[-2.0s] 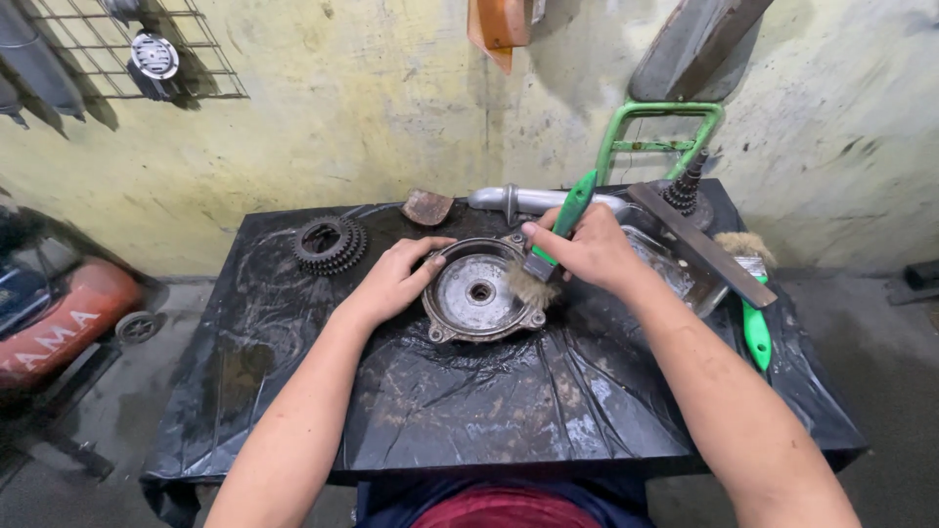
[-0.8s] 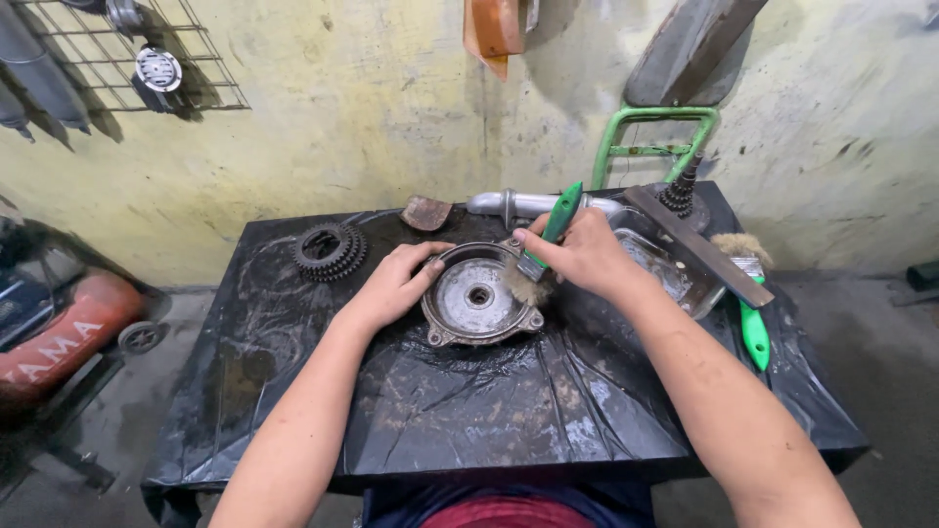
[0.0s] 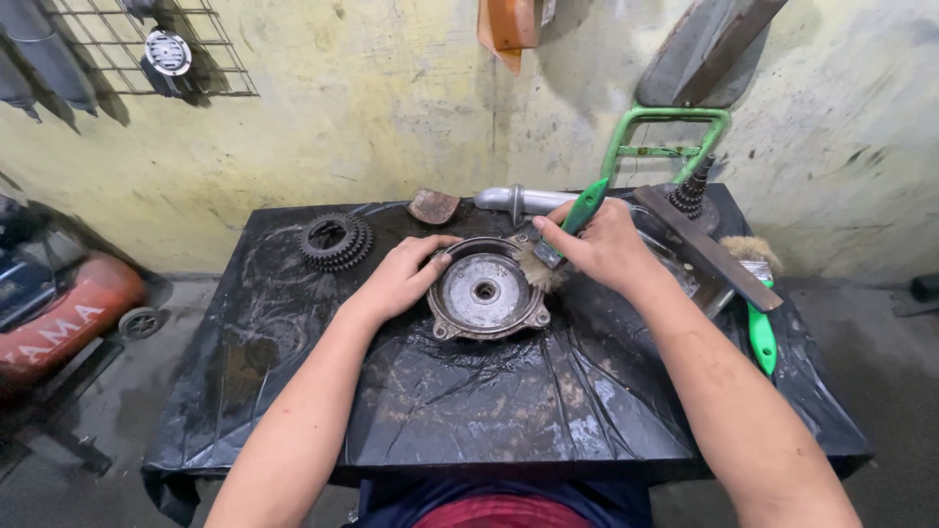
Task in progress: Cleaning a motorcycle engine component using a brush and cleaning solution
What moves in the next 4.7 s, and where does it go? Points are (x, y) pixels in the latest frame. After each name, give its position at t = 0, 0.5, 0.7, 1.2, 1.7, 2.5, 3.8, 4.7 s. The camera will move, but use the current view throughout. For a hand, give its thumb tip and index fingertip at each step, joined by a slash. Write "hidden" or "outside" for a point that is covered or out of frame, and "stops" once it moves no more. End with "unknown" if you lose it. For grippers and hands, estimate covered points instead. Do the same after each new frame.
right hand: (543, 216)/(546, 227) (541, 226)/(542, 238) (535, 231)/(538, 240) (539, 226)/(542, 235) (537, 235)/(538, 242) (534, 237)/(537, 249) (535, 239)/(537, 250) (543, 215)/(543, 228)

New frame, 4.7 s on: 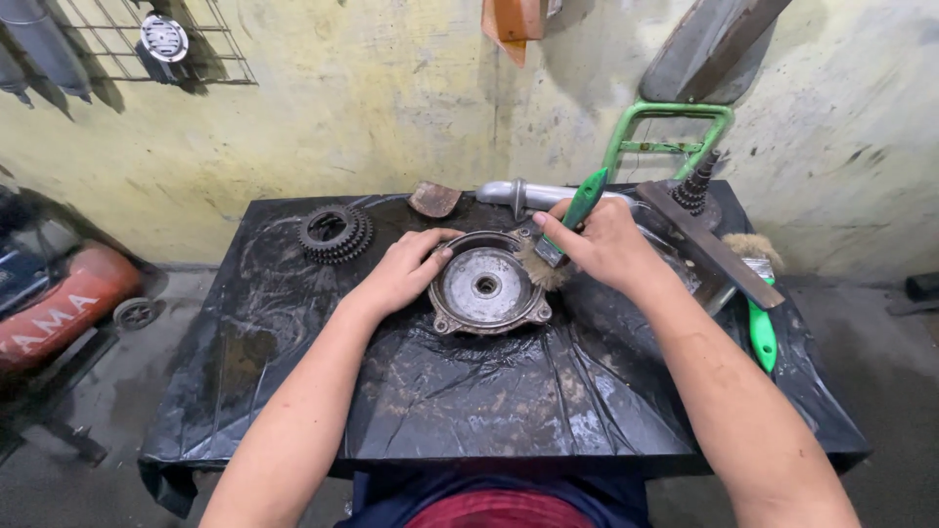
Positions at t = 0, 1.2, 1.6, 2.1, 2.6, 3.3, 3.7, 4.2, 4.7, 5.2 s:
green-handled paintbrush: (566, 226) (565, 241) (567, 237) (565, 246) (566, 247) (561, 240) (564, 251) (568, 235) (568, 227) (567, 227)
right hand: (546, 210)/(546, 223) (537, 242)/(541, 255) (540, 234)/(540, 245) (537, 245)/(536, 248) (534, 242)/(537, 247) (532, 246)/(534, 250) (533, 260)/(535, 258) (538, 241)/(540, 243) (542, 227)/(543, 231) (541, 222)/(541, 222)

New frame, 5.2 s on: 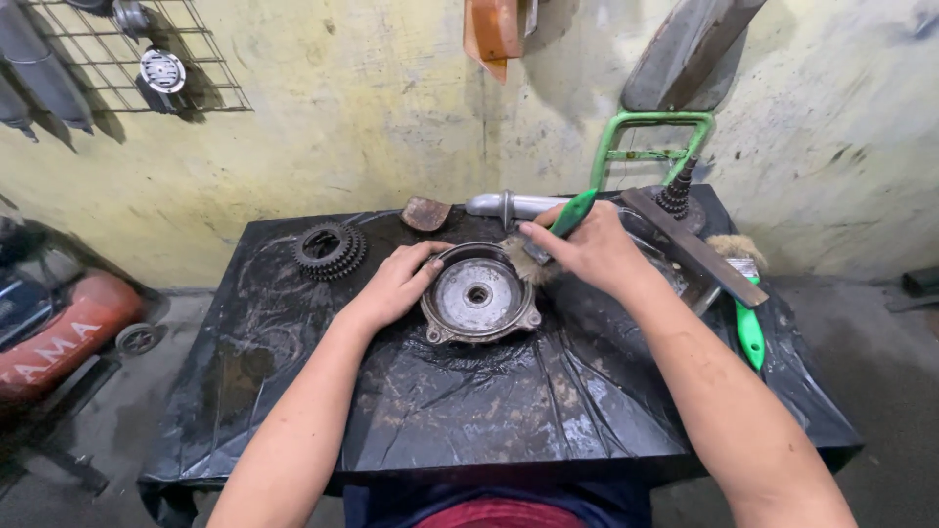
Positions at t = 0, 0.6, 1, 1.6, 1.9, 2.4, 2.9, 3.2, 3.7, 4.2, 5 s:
green-handled paintbrush: (553, 235) (514, 263) (505, 256) (488, 270) (486, 263) (488, 265) (487, 270) (489, 279) (496, 279) (515, 258) (486, 255)
right hand: (527, 230)/(528, 231) (482, 275)/(482, 272) (480, 254)/(482, 253) (464, 280)/(458, 275) (462, 265)/(462, 261) (468, 266)/(467, 256) (472, 270)/(464, 264) (465, 282)/(457, 275) (468, 285)/(462, 279) (487, 259)/(499, 273) (456, 261)/(458, 257)

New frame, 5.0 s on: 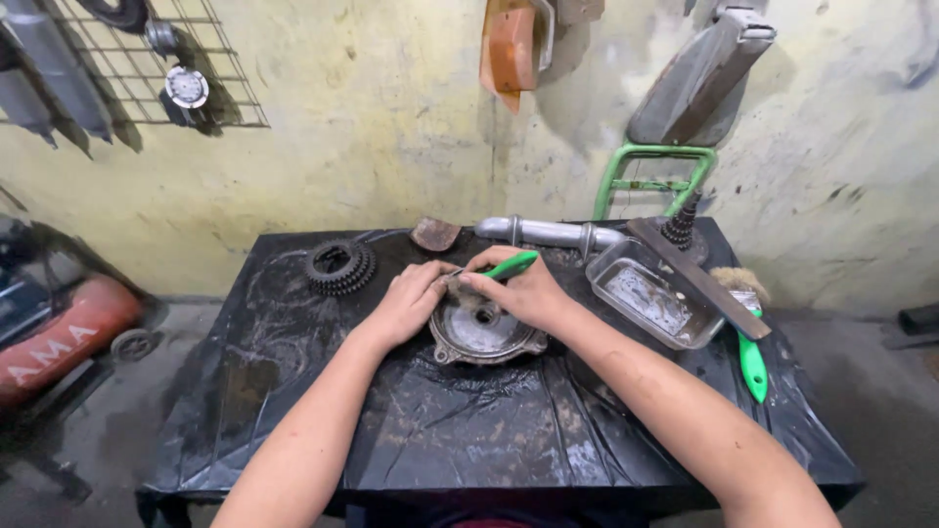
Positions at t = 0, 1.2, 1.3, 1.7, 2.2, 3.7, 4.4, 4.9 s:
green-handled paintbrush: (493, 276) (490, 276) (484, 286) (487, 286) (491, 299) (515, 278) (543, 272) (486, 326)
left hand: (447, 281)/(457, 269) (458, 262)/(473, 264) (452, 266)/(471, 263) (449, 268)/(472, 263) stops
right hand: (464, 280)/(465, 275) (480, 275)/(473, 269) (473, 290)/(467, 284) (472, 284)/(469, 280) (473, 296)/(470, 295) (494, 273)/(510, 282) (522, 259)/(552, 276) (461, 310)/(468, 329)

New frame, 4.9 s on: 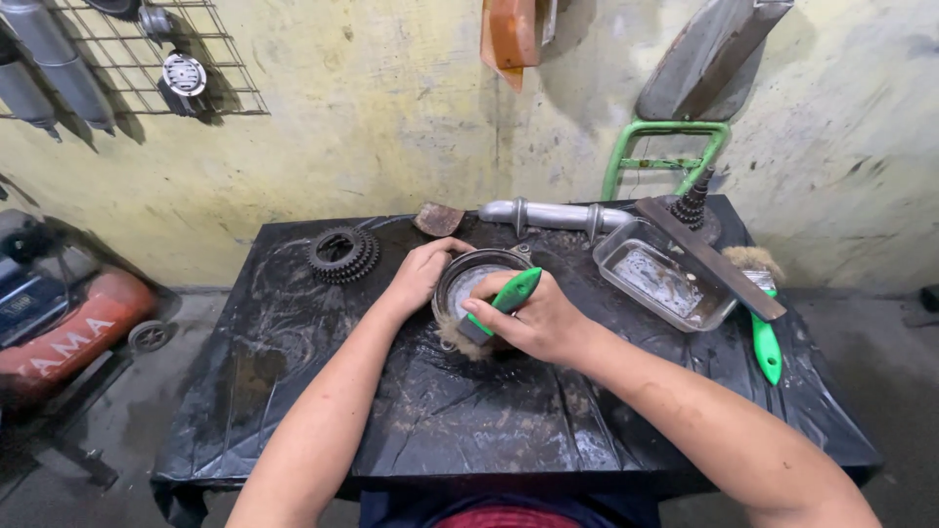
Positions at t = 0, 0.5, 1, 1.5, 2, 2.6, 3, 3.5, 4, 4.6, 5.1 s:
green-handled paintbrush: (493, 312) (520, 280) (479, 313) (480, 316) (486, 256) (537, 265) (502, 268) (495, 298) (507, 283) (501, 275) (510, 270)
left hand: (450, 254)/(477, 249) (445, 260)/(477, 244) (435, 276)/(478, 240) (442, 266)/(480, 240) (410, 221)/(472, 218) (455, 271)/(483, 241) stops
right hand: (467, 297)/(475, 315) (501, 278)/(530, 290) (453, 314)/(450, 313) (453, 319)/(454, 322) (472, 258)/(465, 246) (517, 253)/(530, 272) (484, 264)/(481, 260) (470, 297)/(468, 303) (480, 283)/(479, 292) (479, 274)/(475, 275) (490, 266)/(485, 269)

